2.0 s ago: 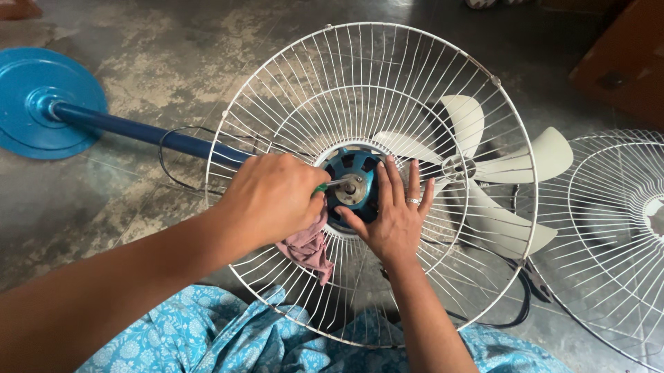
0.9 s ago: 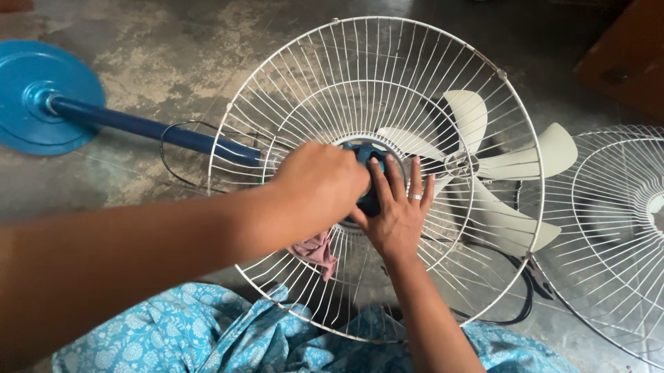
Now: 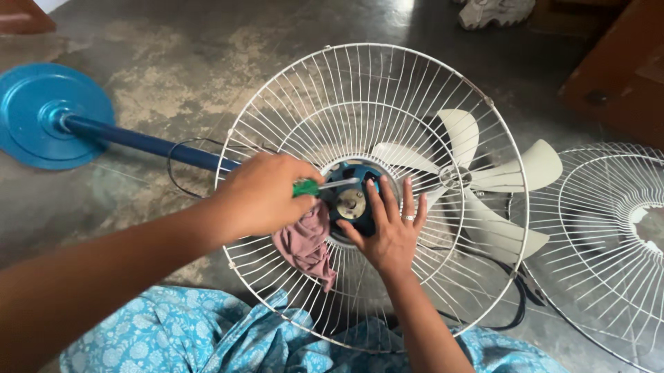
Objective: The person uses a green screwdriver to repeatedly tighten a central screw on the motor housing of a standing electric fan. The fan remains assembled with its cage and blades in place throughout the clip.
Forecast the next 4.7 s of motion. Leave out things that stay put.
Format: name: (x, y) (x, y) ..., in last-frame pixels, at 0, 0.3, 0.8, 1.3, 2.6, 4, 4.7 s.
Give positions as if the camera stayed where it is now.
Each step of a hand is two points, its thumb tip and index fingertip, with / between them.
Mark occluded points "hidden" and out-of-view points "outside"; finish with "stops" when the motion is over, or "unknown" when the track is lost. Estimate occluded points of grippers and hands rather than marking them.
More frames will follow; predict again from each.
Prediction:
green-handled screwdriver: (314, 188) (327, 190) (328, 184) hidden hidden hidden hidden
left hand: (310, 204)/(317, 186) (328, 202)/(329, 194) (331, 196)/(328, 189) (337, 195)/(330, 186) (337, 202)/(326, 191) (327, 216)/(317, 206) (338, 214)/(332, 201)

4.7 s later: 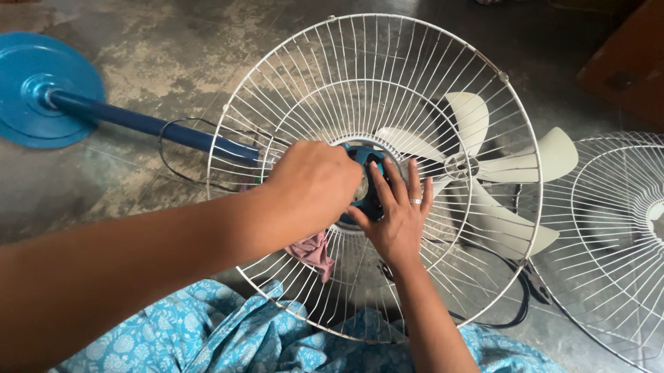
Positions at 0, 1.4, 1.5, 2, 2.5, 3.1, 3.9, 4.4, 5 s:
green-handled screwdriver: hidden (264, 178) (292, 179) (337, 177) (333, 161) (340, 154) (363, 156) (340, 130) (332, 112)
left hand: (340, 200)/(334, 186) (280, 195)/(269, 189) (309, 189)/(299, 197) (335, 185)/(334, 194) (334, 166)/(337, 154) (340, 158)/(341, 149) (348, 165)/(356, 155) (351, 139)/(346, 116) (358, 123)/(340, 134)
right hand: (346, 210)/(374, 163) (370, 193)/(380, 178) (413, 172)/(391, 192) (388, 173)/(385, 169) (381, 182)/(376, 152) (383, 157)/(380, 136) (381, 165)/(398, 150) (384, 171)/(391, 165) (360, 198)/(380, 153)

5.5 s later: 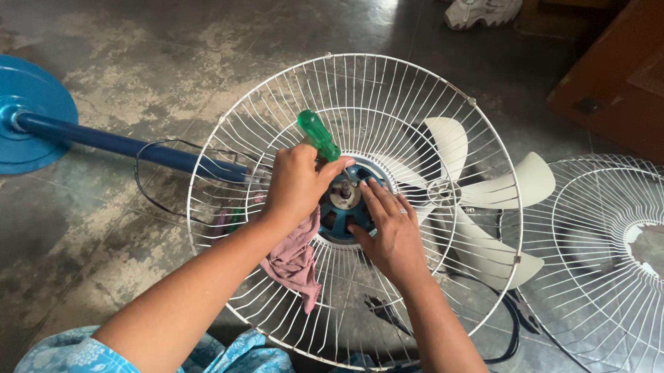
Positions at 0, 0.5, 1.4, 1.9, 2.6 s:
green-handled screwdriver: (327, 147) (336, 149) (370, 139) stops
left hand: (350, 160)/(330, 167) (358, 166)/(338, 171) (370, 163)/(364, 155) (369, 167)/(370, 159) (359, 168)/(367, 161)
right hand: (353, 229)/(365, 183) (353, 228)/(365, 184) (353, 146)/(368, 128) (359, 140)/(361, 113) (353, 138)/(373, 119)

